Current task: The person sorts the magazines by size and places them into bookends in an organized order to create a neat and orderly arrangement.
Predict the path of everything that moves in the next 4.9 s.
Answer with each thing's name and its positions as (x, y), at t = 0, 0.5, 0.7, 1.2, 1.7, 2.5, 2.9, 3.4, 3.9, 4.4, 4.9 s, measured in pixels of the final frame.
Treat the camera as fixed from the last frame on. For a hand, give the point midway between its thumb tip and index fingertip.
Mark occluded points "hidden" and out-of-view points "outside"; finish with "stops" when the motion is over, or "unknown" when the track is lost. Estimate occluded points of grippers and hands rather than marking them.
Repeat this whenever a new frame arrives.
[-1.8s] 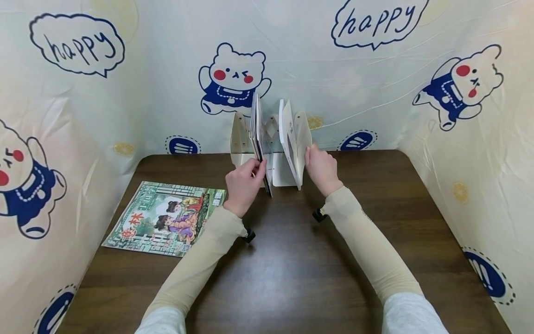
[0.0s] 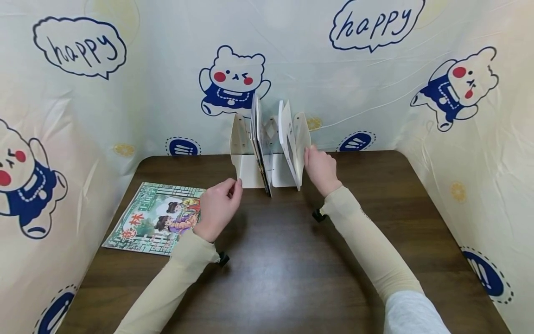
left hand: (231, 187) (212, 193) (205, 194) (179, 200) (149, 204) (125, 219) (108, 231) (104, 240) (104, 240) (101, 230) (103, 221)

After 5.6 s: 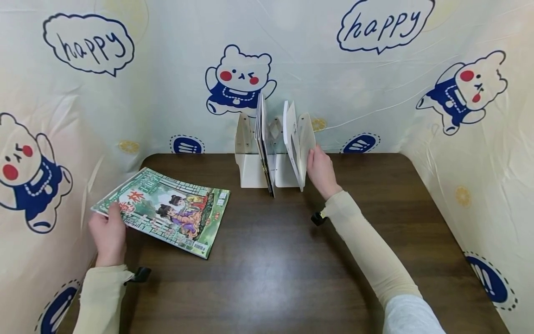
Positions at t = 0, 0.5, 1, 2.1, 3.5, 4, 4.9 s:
green illustrated magazine: (166, 209) (169, 200) (180, 191) (208, 193) (236, 172) (238, 158) (236, 142)
left hand: (107, 200) (115, 190) (137, 186) (171, 178) (211, 150) (215, 138) (217, 129)

